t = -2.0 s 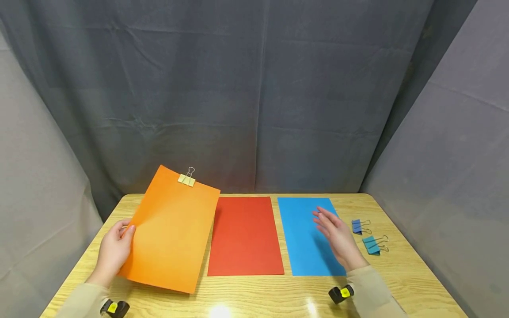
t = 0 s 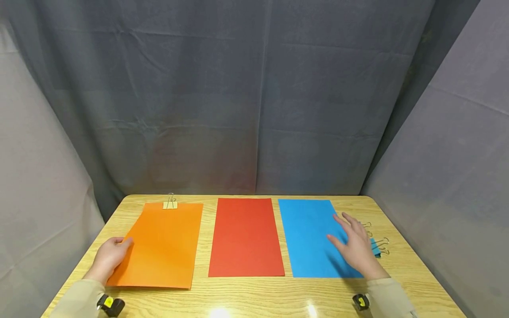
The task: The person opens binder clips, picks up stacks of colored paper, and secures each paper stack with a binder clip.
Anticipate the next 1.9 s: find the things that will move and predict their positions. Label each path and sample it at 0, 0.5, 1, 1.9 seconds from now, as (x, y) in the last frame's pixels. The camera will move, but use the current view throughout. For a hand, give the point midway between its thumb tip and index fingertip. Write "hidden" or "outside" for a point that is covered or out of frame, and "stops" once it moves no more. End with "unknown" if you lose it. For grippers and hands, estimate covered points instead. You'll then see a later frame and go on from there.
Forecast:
left hand: (138, 237) (138, 240) (142, 245) (178, 221)
right hand: (336, 224) (336, 225) (335, 225) (352, 215)

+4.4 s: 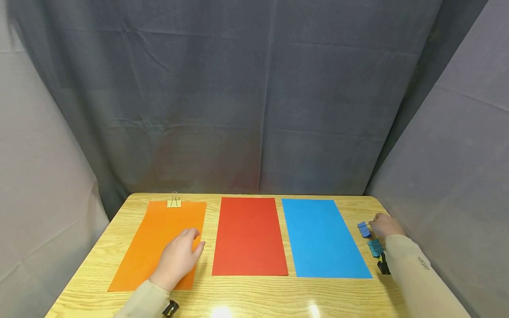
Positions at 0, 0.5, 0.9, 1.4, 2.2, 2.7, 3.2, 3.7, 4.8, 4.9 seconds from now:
blue binder clip: (363, 229) (364, 229) (366, 230) (365, 231) (364, 231) (363, 230) (359, 230) (358, 229) (349, 218) (349, 218)
left hand: (211, 238) (212, 239) (213, 240) (213, 240) (213, 242) (214, 242) (214, 243) (213, 244) (222, 249) (223, 249)
right hand: (378, 220) (377, 222) (370, 219) (370, 222) (371, 226) (370, 225) (365, 222) (366, 221) (362, 212) (361, 213)

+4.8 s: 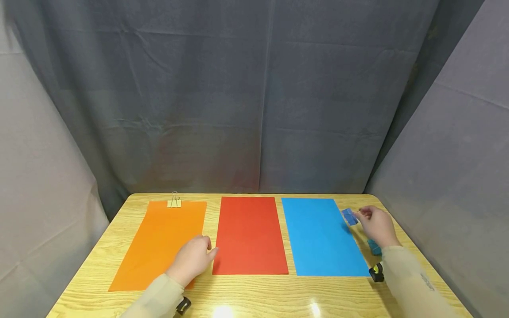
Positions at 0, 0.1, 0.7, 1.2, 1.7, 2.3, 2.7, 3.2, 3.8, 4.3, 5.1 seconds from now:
left hand: (222, 248) (223, 249) (232, 246) (234, 246) (233, 246) (233, 246) (232, 246) (231, 243) (228, 239) (229, 239) (229, 231)

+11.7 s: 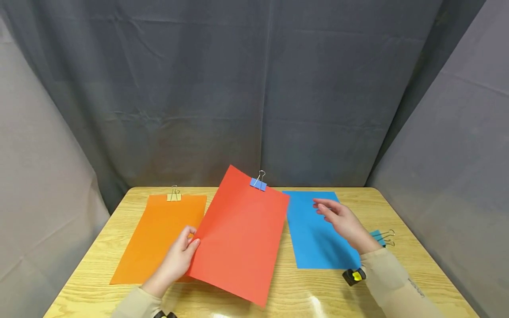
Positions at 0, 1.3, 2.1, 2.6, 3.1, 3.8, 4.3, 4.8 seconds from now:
blue binder clip: (258, 185) (245, 197) (242, 204) (243, 202) stops
left hand: (209, 236) (218, 244) (220, 249) (222, 251) (224, 247) (218, 245) (223, 247) (221, 249)
right hand: (321, 201) (327, 203) (326, 205) (326, 205) (327, 205) (327, 207) stops

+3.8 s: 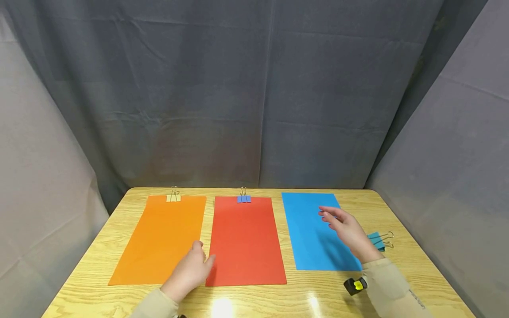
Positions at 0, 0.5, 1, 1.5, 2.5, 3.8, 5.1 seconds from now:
left hand: (217, 246) (223, 248) (221, 250) (220, 246) (233, 244) (248, 246) (245, 250)
right hand: (327, 208) (327, 209) (330, 210) (333, 209) (356, 208) (395, 223) (389, 235)

